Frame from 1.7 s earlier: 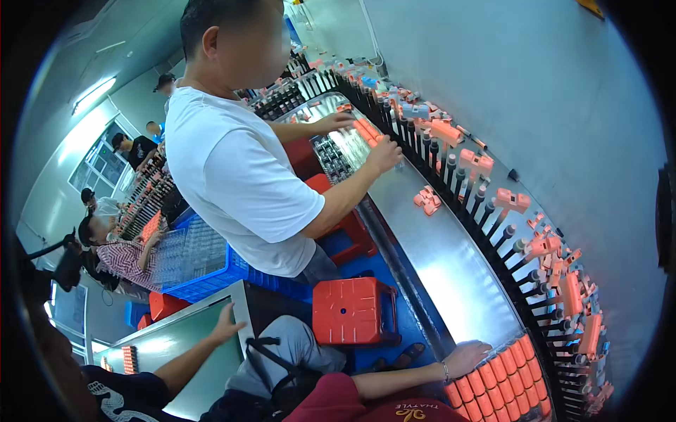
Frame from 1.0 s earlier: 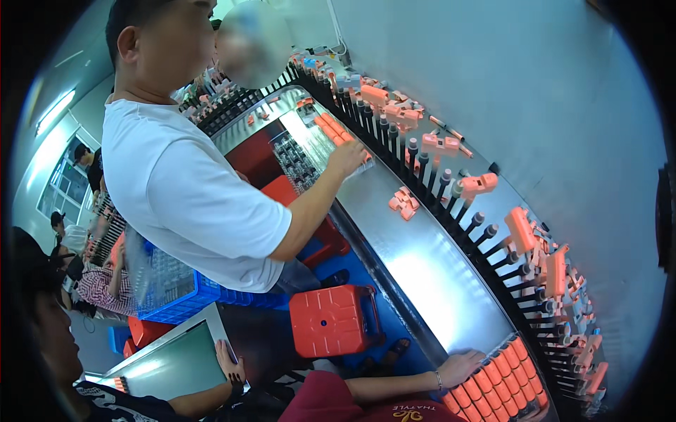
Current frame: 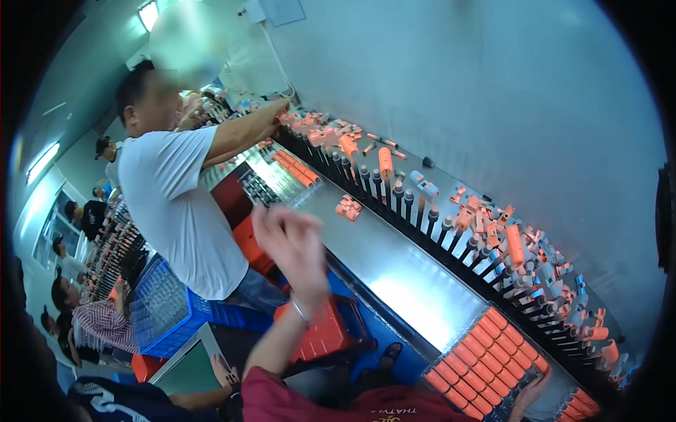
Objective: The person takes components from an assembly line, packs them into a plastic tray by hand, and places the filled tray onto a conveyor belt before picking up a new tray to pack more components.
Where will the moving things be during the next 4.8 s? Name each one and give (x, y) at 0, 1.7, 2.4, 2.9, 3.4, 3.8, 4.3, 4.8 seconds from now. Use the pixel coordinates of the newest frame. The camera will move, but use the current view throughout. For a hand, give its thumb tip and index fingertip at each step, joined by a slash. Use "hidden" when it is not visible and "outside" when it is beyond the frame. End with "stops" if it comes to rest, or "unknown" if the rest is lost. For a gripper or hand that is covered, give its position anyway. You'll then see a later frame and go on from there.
orange plastic shell: hidden (514, 302) (551, 355) hidden hidden hidden hidden hidden
left hand: (293, 228)/(240, 209) (504, 302)/(518, 292) (552, 351)/(557, 346) (362, 270)/(348, 257) (271, 349)/(218, 342) (241, 327)/(207, 309) (219, 364)/(158, 361) (427, 320)/(436, 298)
right hand: (540, 375)/(550, 366) (547, 251)/(552, 245) (545, 379)/(552, 370) unknown

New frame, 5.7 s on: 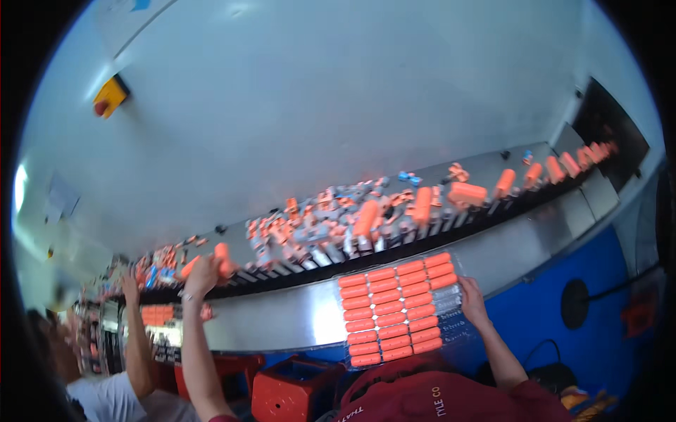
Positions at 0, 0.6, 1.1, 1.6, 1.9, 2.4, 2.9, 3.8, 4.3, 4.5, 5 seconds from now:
orange plastic shell: (222, 258) (188, 255) (387, 313) (464, 298) (459, 295) hidden hidden hidden hidden hidden hidden
orange plastic shell: (367, 219) (399, 207) (451, 285) (454, 290) (454, 290) (454, 290) (454, 290) (454, 290) (454, 290) (454, 290) hidden
orange plastic shell: hidden hidden (497, 188) (497, 188) (473, 196) (454, 251) (464, 286) (455, 305) (455, 305) (455, 305) hidden
orange plastic shell: hidden hidden hidden hidden hidden (472, 202) (472, 202) (330, 237) (336, 295) (365, 308) (358, 309)
orange plastic shell: hidden hidden hidden hidden hidden hidden hidden (465, 196) (398, 217) (386, 225) (285, 223)
left hand: (218, 260)/(217, 266) (187, 260)/(181, 253) (395, 319)/(386, 300) (460, 307)/(470, 288) (451, 308)/(460, 290) (425, 295)/(424, 273) (417, 304)/(419, 300) (313, 245)/(304, 239) (310, 305)/(305, 290) (354, 317)/(349, 304) (351, 313)/(346, 302)
right hand: (467, 292)/(459, 278) (413, 212)/(409, 204) (459, 289)/(452, 279) (508, 238)/(505, 227) (481, 185)/(482, 182) (458, 261)/(461, 240) (462, 293)/(462, 279) (472, 270)/(470, 257) (415, 219)/(402, 213) (400, 220)/(393, 209) (320, 232)/(319, 225)

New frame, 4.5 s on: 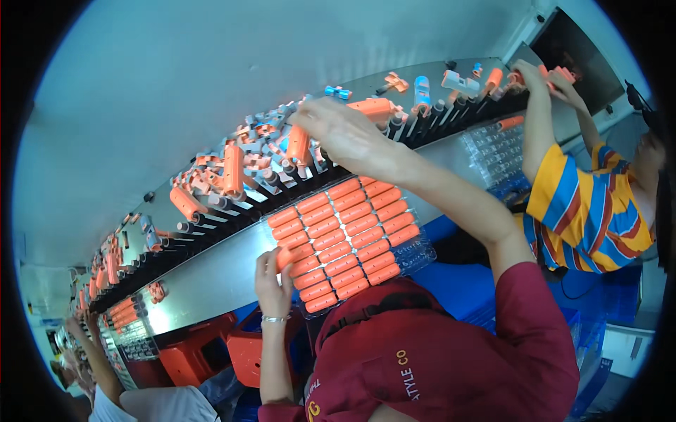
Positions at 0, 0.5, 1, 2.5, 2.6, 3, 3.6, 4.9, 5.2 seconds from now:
clear plastic tray of orange parts: (346, 243) (346, 243) (346, 243) (346, 243) (346, 243) (365, 246) (411, 258) outside outside
orange plastic shell: (287, 256) (284, 257) (345, 261) (427, 244) (427, 245) hidden hidden hidden hidden
orange plastic shell: (299, 145) (155, 178) (393, 215) hidden hidden hidden hidden hidden hidden
left hand: (286, 265)/(277, 250) (284, 259)/(276, 247) (342, 270)/(342, 248) (425, 262)/(423, 253) (424, 265)/(421, 256) (352, 240)/(347, 232) (346, 242)/(344, 235) outside (436, 414)/(435, 413)
right hand: (309, 135)/(298, 121) (185, 177)/(180, 167) (394, 227)/(392, 206) (432, 221)/(424, 224) (430, 221)/(422, 225) (435, 230)/(426, 231) (457, 294)/(457, 285) outside outside

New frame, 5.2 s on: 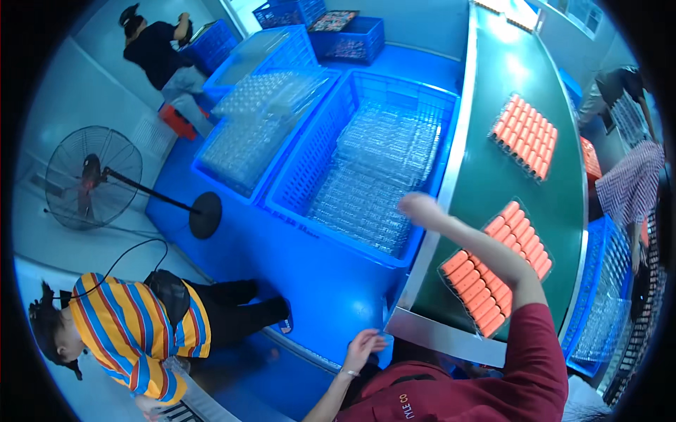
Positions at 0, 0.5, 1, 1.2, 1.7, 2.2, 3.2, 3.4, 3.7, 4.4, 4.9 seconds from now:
clear plastic tray: hidden hidden hidden hidden (261, 263) outside outside stops
left hand: (372, 342)/(375, 336) (350, 395)/(349, 392) (349, 402)/(346, 398) (351, 401)/(352, 397) (328, 396)/(333, 393) outside outside outside outside outside outside
right hand: (406, 217)/(404, 214) (369, 247)/(371, 246) (368, 251)/(369, 250) (366, 244)/(369, 245) (325, 289)/(317, 294) outside outside outside outside unknown

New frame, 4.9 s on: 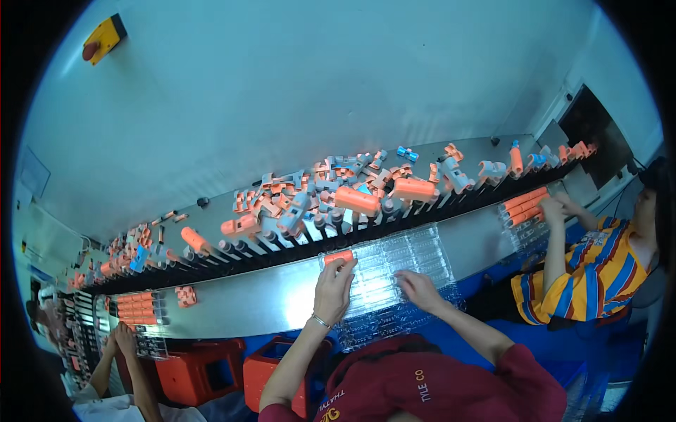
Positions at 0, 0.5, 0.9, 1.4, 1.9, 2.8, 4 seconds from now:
orange plastic shell: (338, 257) (356, 251) stops
orange plastic shell: (357, 200) (302, 215) (350, 269) (360, 261) stops
orange plastic shell: (414, 189) (414, 189) (414, 189) (257, 222) (221, 270) (358, 271) (362, 282)
orange plastic shell: hidden (490, 169) (490, 169) (490, 169) (490, 169) (377, 256) (390, 242)
orange plastic shell: hidden hidden hidden hidden (493, 168) (493, 168) (359, 292)
left hand: (345, 275)/(349, 259) (287, 229)/(298, 208) (345, 278)/(347, 259) (263, 250)/(262, 224) (223, 273)/(214, 259) (352, 283)/(362, 264) (353, 302)/(356, 281)
right hand: (400, 282)/(395, 275) (421, 276)/(418, 274) (420, 271)/(416, 269) (438, 275)/(435, 272) (401, 251)/(391, 241) (385, 261)/(377, 249) (428, 182)/(418, 172)

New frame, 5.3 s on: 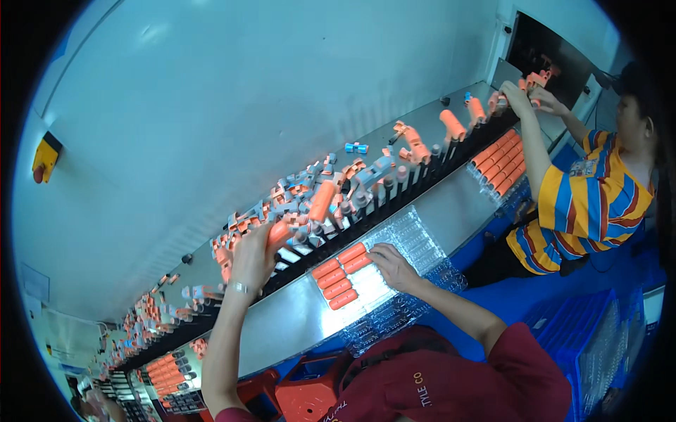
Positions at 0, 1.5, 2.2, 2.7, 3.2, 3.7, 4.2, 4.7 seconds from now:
orange plastic shell: (278, 234) (355, 334) (355, 302) (351, 310) stops
orange plastic shell: hidden hidden hidden hidden (194, 301) (153, 345) (358, 328) (355, 320)
orange plastic shell: hidden hidden hidden hidden hidden (307, 236) (251, 266) (351, 286)
left hand: (276, 245)/(274, 229) (358, 339)/(356, 322) (383, 314)/(385, 304) (244, 314)/(241, 303) (190, 307)/(195, 285) (177, 342)/(168, 333) (358, 335)/(353, 320) (356, 327)/(356, 312)
right hand: (381, 266)/(370, 255) (199, 319)/(188, 310) (166, 324)/(161, 318) (353, 286)/(345, 279) (388, 191)/(380, 171) (320, 240)/(312, 238) (265, 266)/(260, 258) (355, 288)/(345, 280)

